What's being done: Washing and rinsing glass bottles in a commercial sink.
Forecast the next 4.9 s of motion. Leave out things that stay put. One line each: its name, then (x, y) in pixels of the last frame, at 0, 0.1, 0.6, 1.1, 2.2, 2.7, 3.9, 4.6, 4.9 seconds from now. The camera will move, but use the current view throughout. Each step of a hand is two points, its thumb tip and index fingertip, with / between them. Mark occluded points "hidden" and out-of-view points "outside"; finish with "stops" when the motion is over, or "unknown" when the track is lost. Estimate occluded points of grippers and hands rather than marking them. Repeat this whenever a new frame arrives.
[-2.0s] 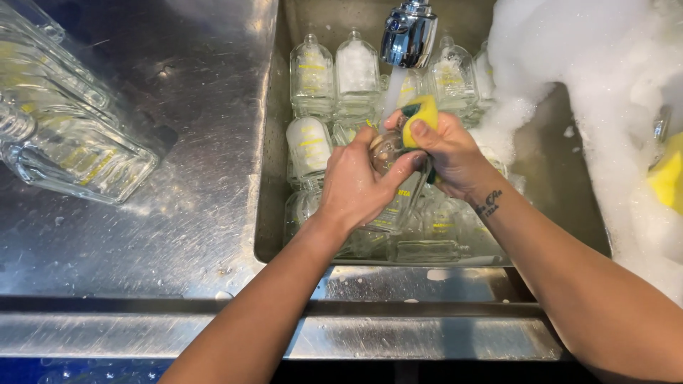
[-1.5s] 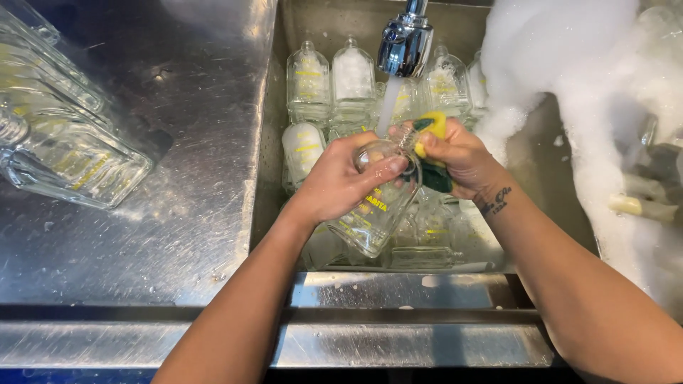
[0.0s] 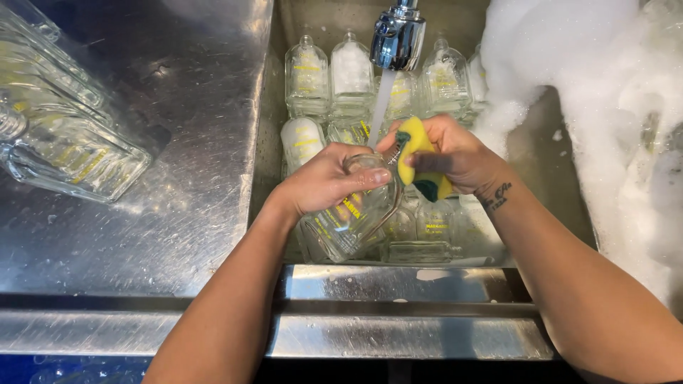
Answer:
yellow and green sponge: (418, 156) (415, 152) (419, 151) (420, 155) (455, 117) (432, 137) (416, 118) (421, 101) (383, 85)
clear glass bottle with yellow lettering: (354, 208) (356, 204) (345, 200) (351, 202) (384, 165) (366, 196) (371, 169) (370, 167) (367, 182)
left hand: (387, 179)/(378, 185) (390, 178)/(378, 181) (380, 176)/(368, 176) (387, 181)/(373, 176) (377, 121)/(380, 119) (382, 205)/(371, 160) (381, 179)/(372, 133) (381, 173)/(374, 130) (378, 154)/(353, 144)
right hand: (407, 163)/(383, 154) (406, 155)/(385, 148) (405, 155)/(380, 139) (398, 149)/(389, 141) (467, 80)/(450, 91) (427, 115)/(428, 108) (421, 103)/(437, 87) (426, 64)/(412, 62) (383, 72)/(382, 48)

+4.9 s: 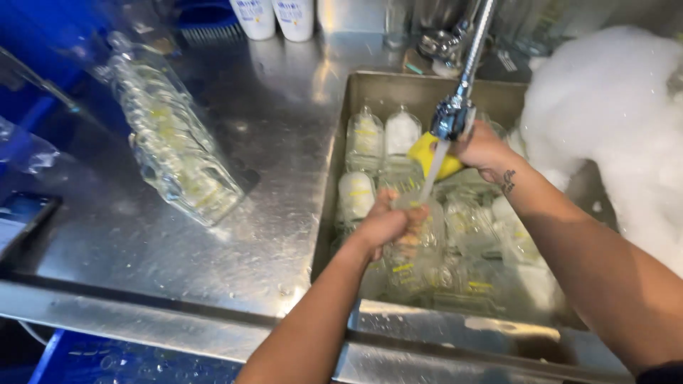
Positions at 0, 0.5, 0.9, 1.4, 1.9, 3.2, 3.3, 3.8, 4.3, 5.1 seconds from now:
yellow and green sponge: (432, 156) (305, 70) stops
clear glass bottle with yellow lettering: (416, 233) (422, 219) (435, 211) (410, 235) (410, 203) (420, 211) (418, 210) (395, 186) (396, 167) (431, 183)
clear glass bottle with yellow lettering: (403, 277) (403, 277) (403, 277) (403, 277) (403, 277) (388, 282) (391, 281) (432, 265) (477, 210) (532, 185)
left hand: (427, 210)/(406, 200) (416, 199)/(410, 197) (425, 192)/(422, 174) (425, 185)/(413, 182) (417, 194)/(408, 177) (425, 208)/(422, 188) (424, 203)/(412, 186) (410, 189)/(381, 158) (399, 163)/(374, 122) (422, 191)/(429, 187)
right hand: (433, 146)/(432, 128) (397, 171)/(397, 167) (441, 169)/(447, 168) (414, 208)/(404, 212) (426, 182)/(432, 185) (383, 278)/(391, 285) (383, 275)/(390, 281) (424, 253)/(420, 257) (482, 199)/(468, 194) (545, 177)/(532, 163)

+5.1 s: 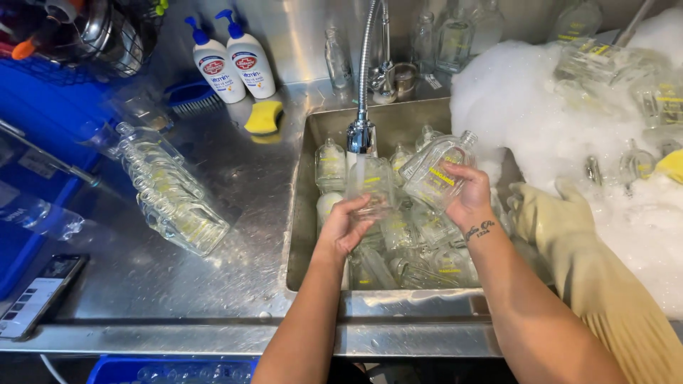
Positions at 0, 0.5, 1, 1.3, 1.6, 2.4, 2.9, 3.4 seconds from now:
clear glass bottle with yellow lettering: (370, 188) (361, 201) (367, 207) (367, 212) (368, 215) (364, 215) (364, 211) (367, 224)
left hand: (363, 195)/(371, 191) (372, 215)/(360, 187) (378, 222)/(369, 196) (378, 223)/(366, 195) (379, 226)/(368, 196) (376, 227)/(366, 200) (375, 229)/(367, 200) (372, 233)/(368, 203)
right hand: (451, 165)/(441, 156) (449, 166)/(443, 156) (445, 171)/(442, 153) (453, 158)/(442, 157) (472, 152)/(441, 150) stops

